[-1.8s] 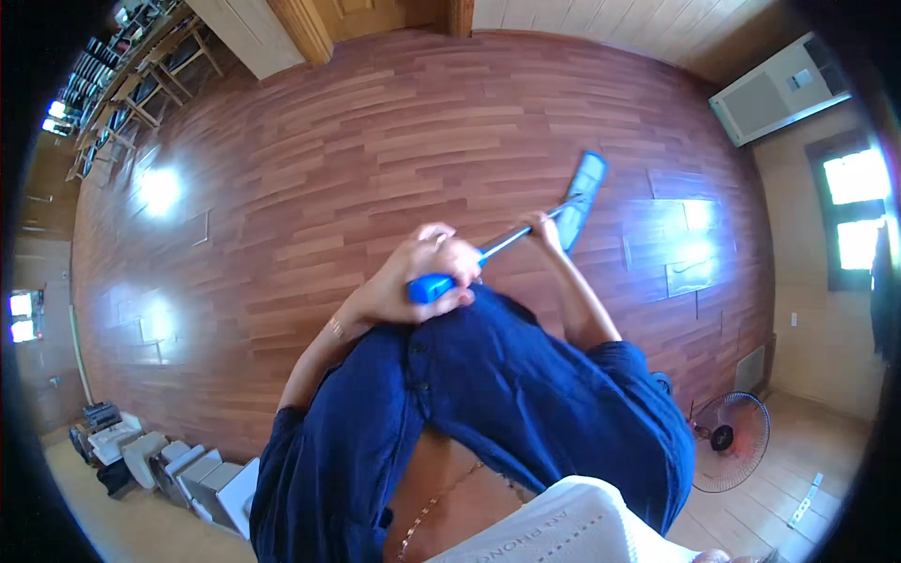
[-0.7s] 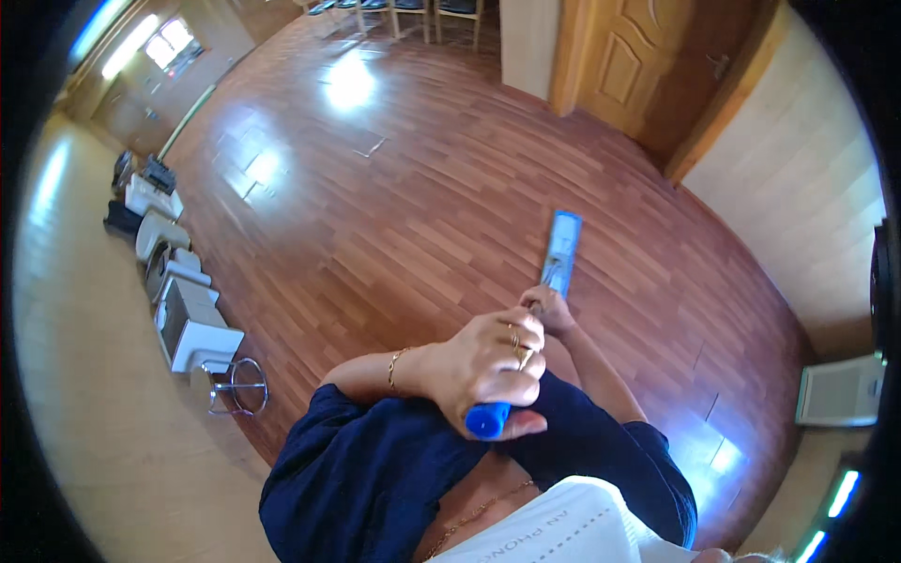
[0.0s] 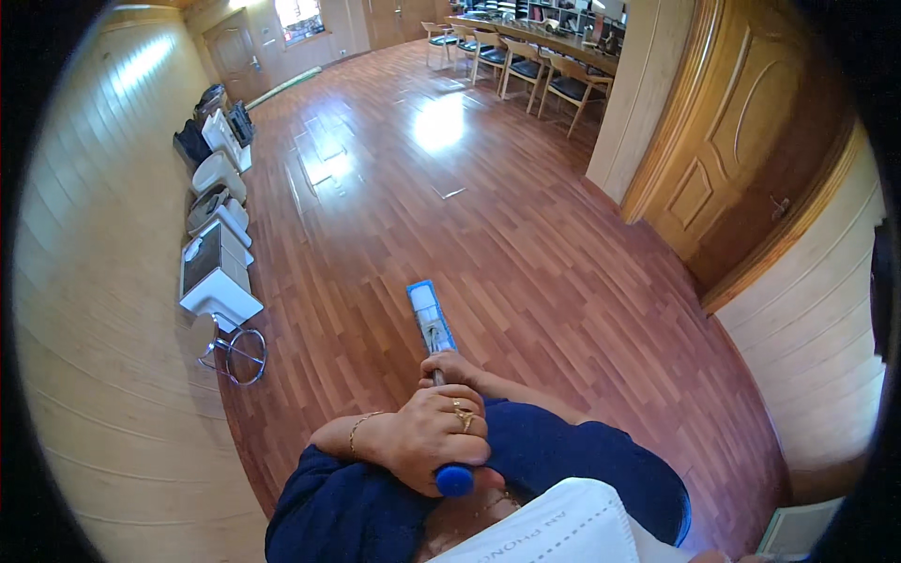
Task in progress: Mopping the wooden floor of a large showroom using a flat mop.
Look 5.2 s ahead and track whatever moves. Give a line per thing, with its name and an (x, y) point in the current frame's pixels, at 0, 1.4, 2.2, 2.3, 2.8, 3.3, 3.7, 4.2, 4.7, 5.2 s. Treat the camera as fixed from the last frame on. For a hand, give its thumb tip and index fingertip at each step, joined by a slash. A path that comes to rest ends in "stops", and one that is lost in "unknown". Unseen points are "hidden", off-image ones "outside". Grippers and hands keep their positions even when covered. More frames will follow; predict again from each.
blue flat mop with metal pole: (432, 331) (623, 410) (545, 357) (518, 353) (482, 330) (481, 323) (416, 345) (345, 390) (406, 365) (541, 325)
left hand: (494, 486)/(469, 462) (650, 448)/(650, 439) (601, 502)/(597, 470) (579, 504)/(600, 475) (633, 400)/(618, 383) (591, 396)/(577, 388) (533, 390)/(523, 387) (445, 387)/(434, 400) (507, 397)/(492, 397) (597, 436)/(600, 425)
right hand: (423, 386)/(427, 380) (634, 437)/(637, 439) (531, 385)/(535, 386) (514, 388)/(518, 383) (727, 432)/(733, 347) (743, 453)/(729, 437) (701, 435)/(682, 414) (546, 414)/(535, 402) (653, 421)/(644, 418) (714, 517)/(702, 511)

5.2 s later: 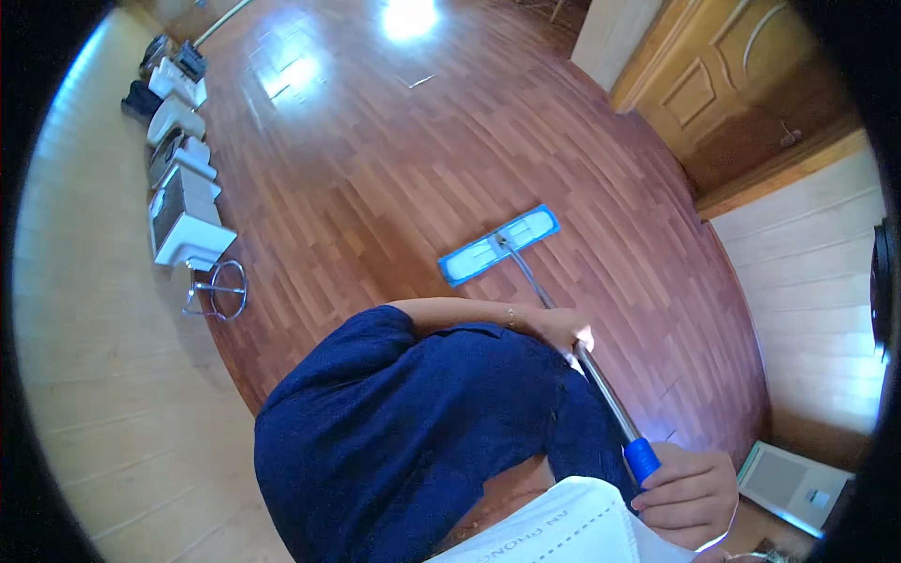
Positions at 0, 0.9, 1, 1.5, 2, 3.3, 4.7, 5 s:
blue flat mop with metal pole: (501, 243) (461, 168) (439, 161) (319, 223) (261, 364) (466, 277) (292, 508) (293, 523)
left hand: (571, 367)/(575, 354) (538, 248)/(533, 248) (511, 233)/(513, 232) (422, 238)/(417, 237) (353, 317)/(348, 327) (581, 338)/(575, 332) (381, 440)/(380, 441) (363, 454)/(361, 458)
right hand: (657, 548)/(650, 529) (570, 352)/(585, 341) (539, 329)/(553, 314) (460, 312)/(466, 299) (398, 375)/(398, 367) (687, 493)/(699, 465) outside/(421, 549) (393, 542)/(394, 536)

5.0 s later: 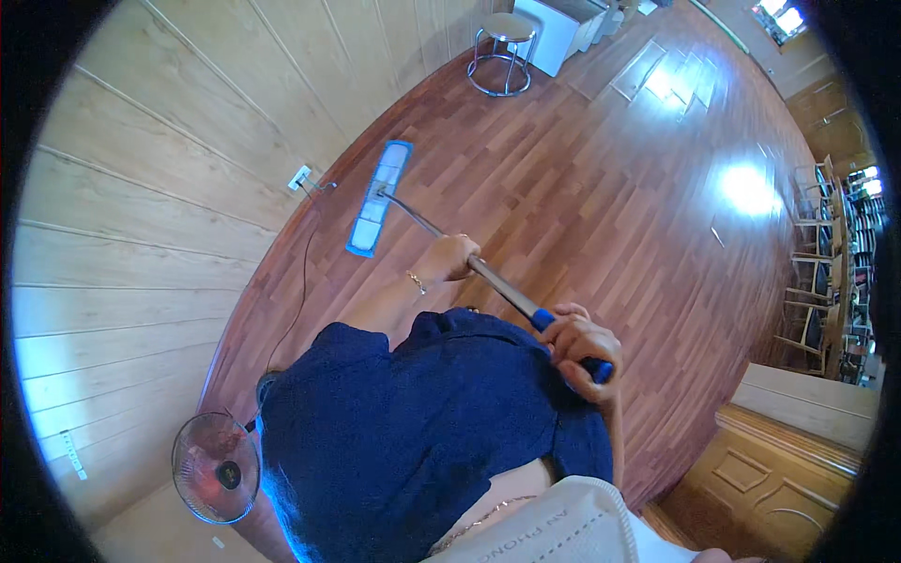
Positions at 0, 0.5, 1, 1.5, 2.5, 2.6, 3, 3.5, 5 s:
blue flat mop with metal pole: (381, 193) (421, 193) (557, 226) (515, 148) (313, 283) (317, 289) (390, 236) (535, 157) (640, 85)
left hand: (478, 265)/(469, 263) (519, 295)/(515, 291) (603, 368)/(601, 362) (575, 258)/(573, 257) (440, 284)/(426, 290) (439, 289)/(425, 296) (507, 273)/(489, 278) (546, 235)/(552, 198) (578, 97)/(571, 90)
right hand: (558, 368)/(573, 366) (615, 417)/(623, 413) (658, 531)/(675, 515) (662, 356)/(664, 354) (557, 319)/(554, 309) (557, 323)/(550, 313) (645, 379)/(640, 367) (550, 326)/(559, 321) (535, 121)/(543, 115)

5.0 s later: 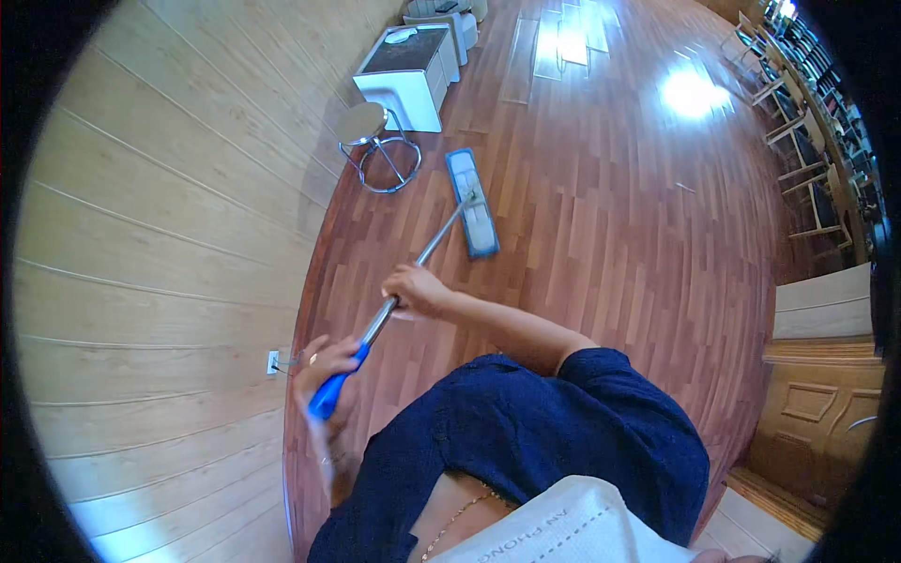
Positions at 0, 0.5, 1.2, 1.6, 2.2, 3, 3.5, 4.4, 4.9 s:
blue flat mop with metal pole: (473, 198) (507, 200) (625, 256) (610, 328) (532, 228) (547, 282) (562, 444) outside outside
left hand: (359, 377)/(353, 364) (354, 362)/(348, 356) (412, 293)/(411, 276) (349, 242)/(359, 229) (299, 388)/(299, 352) (302, 334)/(305, 325) (377, 359)/(391, 349) outside outside
right hand: (391, 311)/(396, 298) (442, 269)/(442, 266) (515, 255)/(531, 264) (483, 299)/(495, 307) (438, 279)/(442, 275) (460, 291)/(469, 296) (508, 370)/(512, 379) (465, 529)/(465, 531) (501, 548)/(497, 553)

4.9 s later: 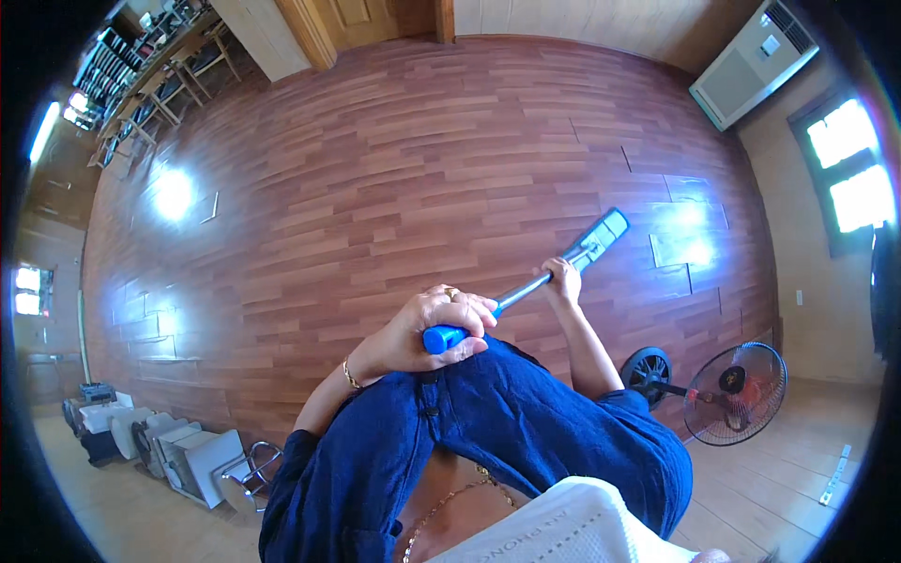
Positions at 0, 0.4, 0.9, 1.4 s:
blue flat mop with metal pole: (590, 245) (470, 194) (329, 239) (398, 256)
left hand: (481, 355)/(479, 342) (405, 371)/(392, 362) (301, 447)/(278, 442) (281, 552)/(254, 523)
right hand: (536, 273)/(544, 274) (441, 253)/(455, 250) (336, 308)/(340, 304) (365, 358)/(365, 351)

